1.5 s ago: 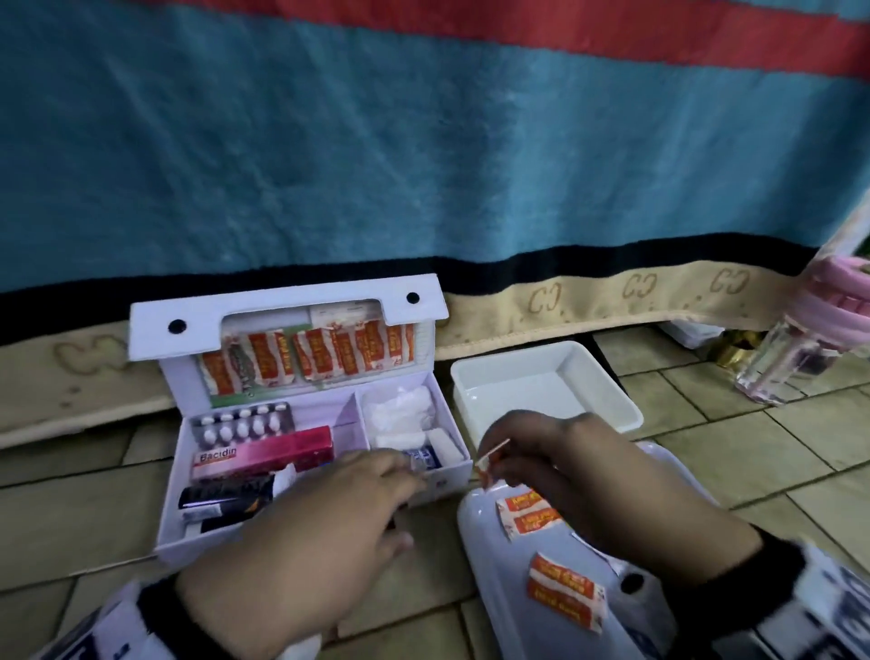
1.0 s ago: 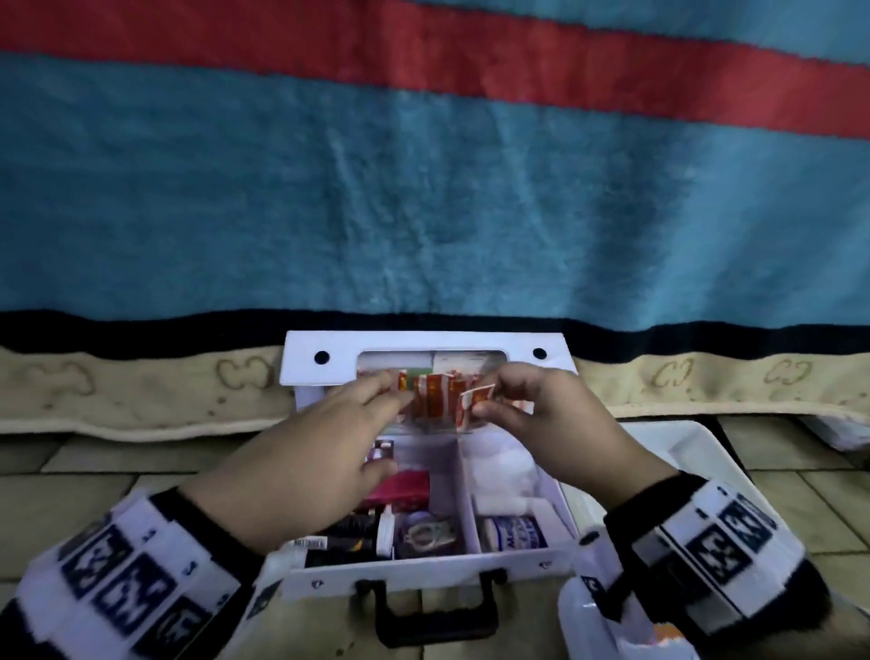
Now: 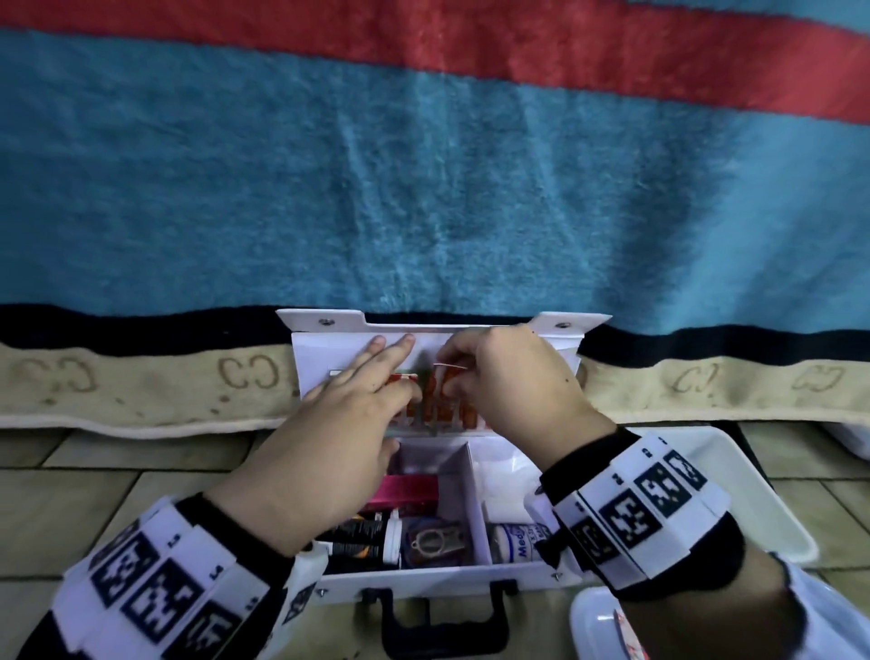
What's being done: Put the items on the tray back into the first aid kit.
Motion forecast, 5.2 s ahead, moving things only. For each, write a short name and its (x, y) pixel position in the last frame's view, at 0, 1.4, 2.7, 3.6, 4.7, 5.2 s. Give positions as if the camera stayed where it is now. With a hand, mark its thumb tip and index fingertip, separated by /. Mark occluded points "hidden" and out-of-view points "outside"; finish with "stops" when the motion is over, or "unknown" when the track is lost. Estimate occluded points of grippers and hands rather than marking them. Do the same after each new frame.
white first aid kit case: (440, 476) (442, 497) (442, 491) (445, 469) (435, 475) (438, 475)
orange plaster packet: (628, 638) (661, 650) (537, 464) (492, 373) hidden hidden
left hand: (402, 427)/(433, 385) (447, 436)/(443, 356) (427, 416)/(450, 367) (436, 425)/(459, 377) (433, 426)/(448, 375) (414, 425)/(445, 381)
right hand: (449, 381)/(434, 365) (667, 644)/(640, 619) (518, 465)/(511, 474) (511, 368)/(481, 364) (633, 476)/(620, 474) outside

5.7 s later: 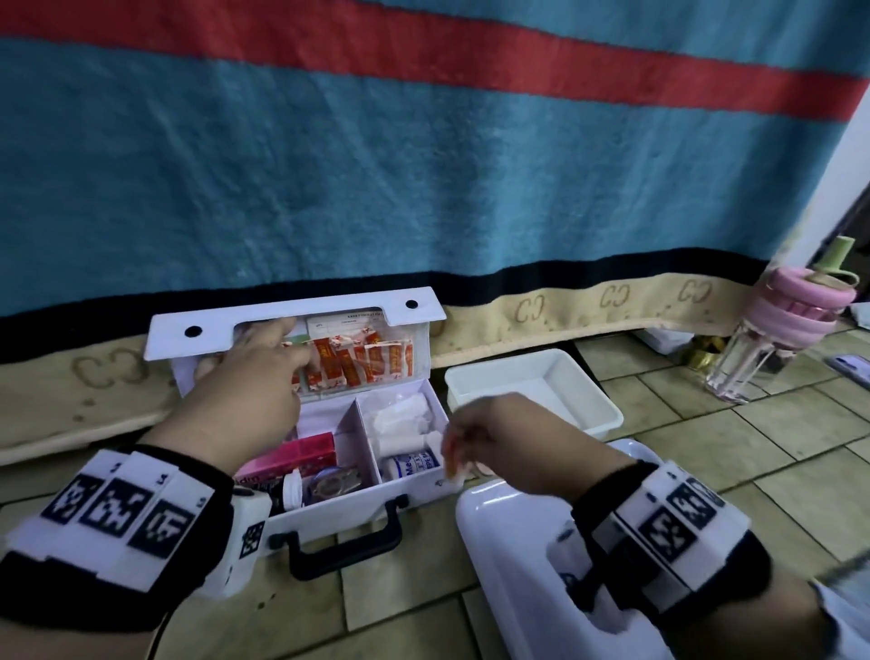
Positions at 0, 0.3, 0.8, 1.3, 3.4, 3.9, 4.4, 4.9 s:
white first aid kit case: (319, 429) (334, 438) (342, 423) (343, 427) (291, 431) (291, 431) (291, 431) (332, 441)
orange plaster packet: (453, 460) (395, 313) (367, 306) (376, 320) hidden hidden hidden hidden
white alcohol pad sachet: hidden hidden hidden hidden (629, 533) (630, 496) (583, 427) (377, 379)
white alcohol pad sachet: (572, 534) (572, 534) hidden hidden (651, 567) (653, 577) (557, 425) (437, 408)
left hand: (282, 388)/(326, 363) (285, 387)/(326, 355) (309, 380)/(327, 341) (320, 387)/(327, 338) (581, 528)/(583, 520) (599, 578)/(591, 530) (508, 448)/(509, 447) (303, 394)/(302, 404)
right hand: (465, 447)/(450, 464) (408, 318)/(395, 317) (390, 311)/(373, 306) (394, 333)/(386, 325) (626, 546)/(623, 527) (639, 492)/(644, 496) (577, 429)/(585, 418) (379, 384)/(374, 380)

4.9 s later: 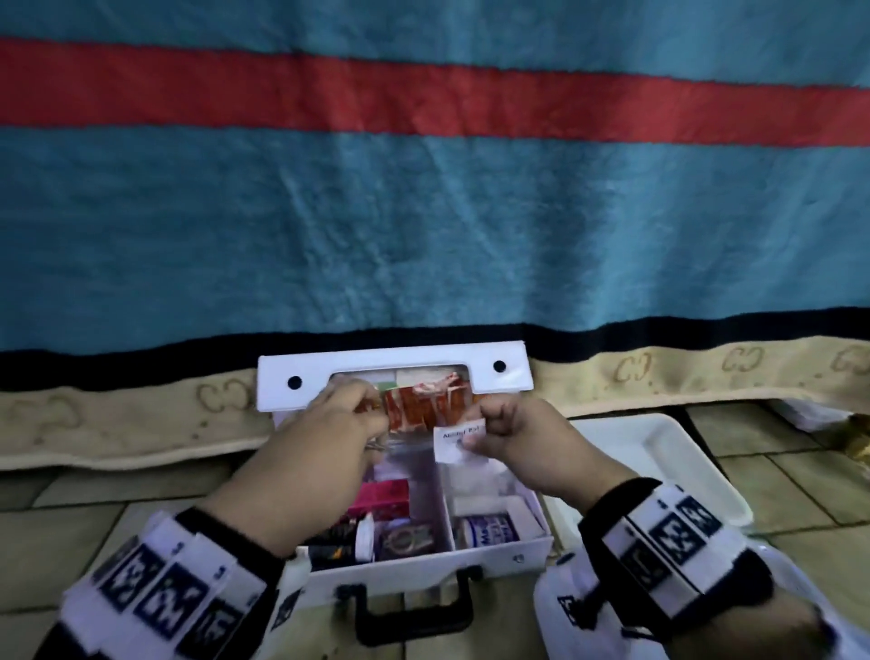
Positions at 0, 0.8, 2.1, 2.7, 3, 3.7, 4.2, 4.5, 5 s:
white first aid kit case: (405, 483) (409, 478) (411, 483) (409, 481) (408, 480) (408, 467) stops
white alcohol pad sachet: (459, 441) (405, 393) (413, 414) stops
white alcohol pad sachet: (506, 513) (368, 465) (378, 408) (377, 420) (392, 412) (426, 375) (451, 403) (448, 410) (448, 414)
left hand: (384, 444)/(382, 456) (379, 465)/(358, 476) (394, 419)/(367, 418) (402, 442)/(379, 428) (392, 460)/(392, 388) (379, 425)/(400, 412) (387, 421)/(403, 404) (403, 435)/(400, 369) (404, 441)/(400, 392)
right hand: (460, 441)/(456, 438) (415, 388)/(408, 384) (413, 403)/(393, 391) (393, 413)/(380, 420) (407, 395)/(406, 392) (437, 352)/(423, 351) (464, 407)/(439, 406) (461, 379)/(436, 382) (450, 388)/(438, 386)

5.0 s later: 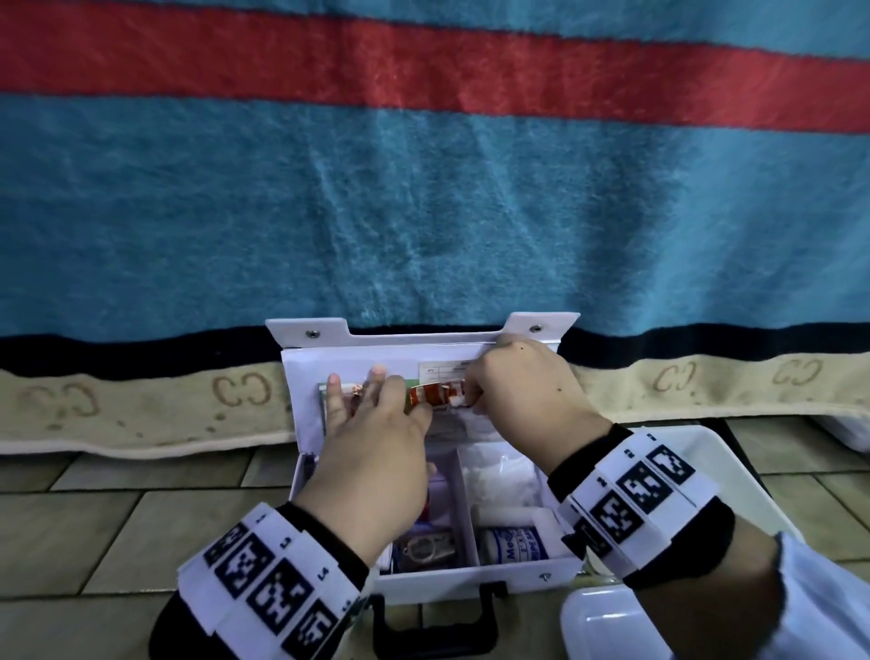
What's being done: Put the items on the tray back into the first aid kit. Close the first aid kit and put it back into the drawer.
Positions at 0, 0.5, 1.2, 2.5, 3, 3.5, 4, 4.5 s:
white first aid kit case: (435, 469) (425, 479) (423, 525) (422, 520) (405, 527) (415, 519) stops
white plastic tub: (714, 469) (714, 469) (714, 469) (714, 469) (714, 469) (826, 480) (770, 460) (807, 501)
clear plastic lid: hidden hidden hidden hidden hidden (671, 537) (683, 519) (802, 535)
left hand: (429, 446)/(425, 393) (327, 414)/(330, 414) (288, 514)/(300, 497) (303, 631)/(331, 561) (585, 615)/(568, 562) (631, 474)/(625, 487) (601, 443)/(602, 447) (657, 595)/(667, 557)
right hand: (480, 392)/(465, 388) (554, 408)/(548, 413) (558, 515)/(579, 520) (571, 643)/(549, 585) (717, 580)/(693, 568) (783, 548)/(738, 545) (803, 519)/(812, 536) outside

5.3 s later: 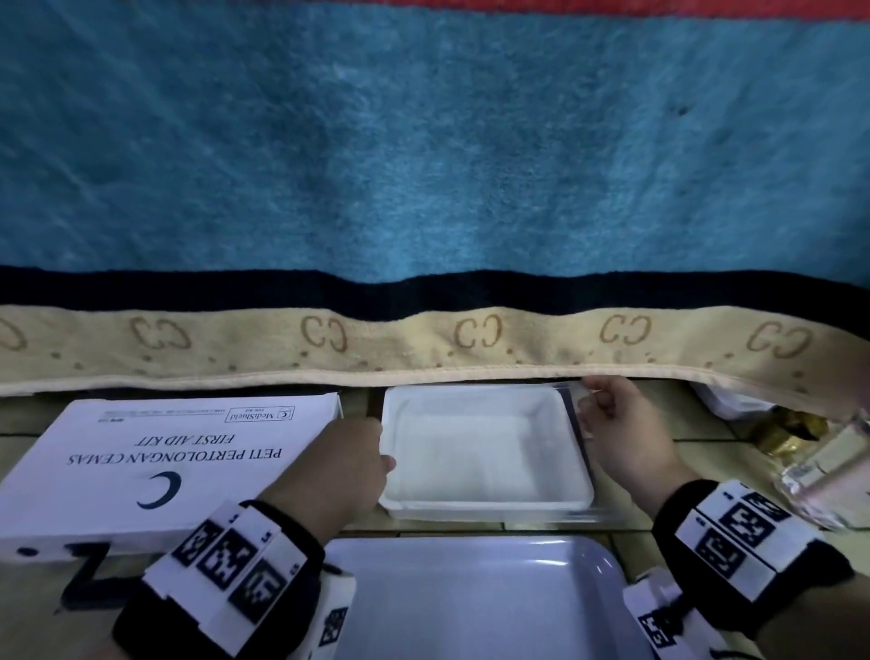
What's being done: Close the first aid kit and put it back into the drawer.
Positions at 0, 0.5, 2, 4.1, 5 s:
white first aid kit case: (170, 469) (170, 469) (170, 469) (139, 490) outside
white plastic tub: (483, 449) (487, 460) (456, 499) stops
clear plastic lid: (503, 453) (490, 457) (465, 475) stops
left hand: (392, 450)/(373, 457) (398, 451)/(376, 467) outside outside outside
right hand: (586, 397)/(579, 384) (549, 404)/(558, 389) outside (166, 609)/(238, 525) outside

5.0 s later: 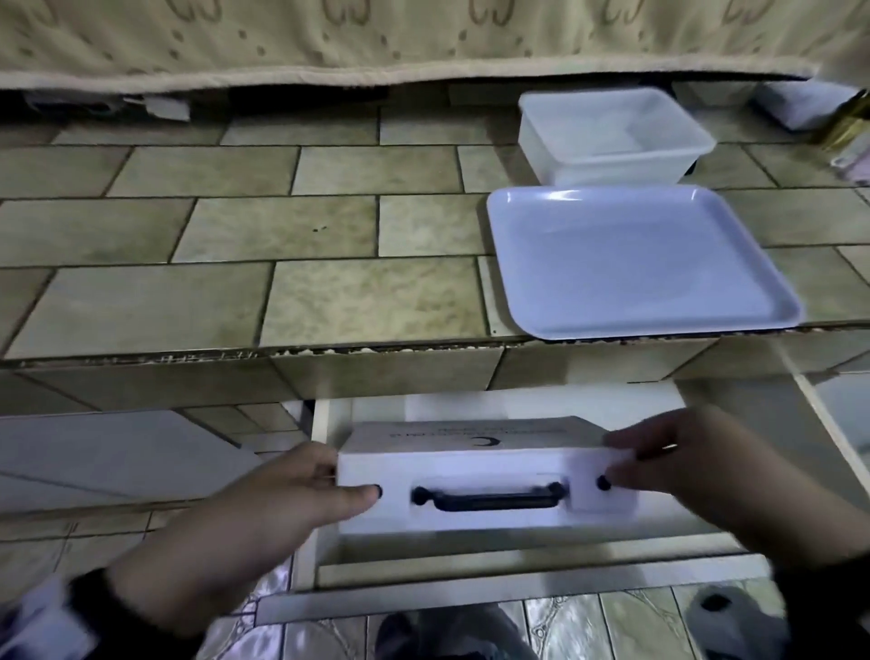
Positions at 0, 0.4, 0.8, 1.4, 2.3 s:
white first aid kit case: (483, 474) (459, 446) (469, 437) stops
white plastic tub: (612, 136) (612, 136) (612, 136) (638, 90) (684, 460)
clear plastic lid: (614, 122) (614, 122) (614, 122) (640, 71) (687, 448)
left hand: (395, 486)/(378, 463) (390, 506)/(386, 499) (500, 244)/(481, 278) (590, 87)/(593, 87) (583, 517)/(588, 472)
right hand: (601, 483)/(591, 456) (549, 493)/(555, 470) (700, 220)/(658, 248) (710, 104)/(717, 76) (741, 483)/(761, 475)

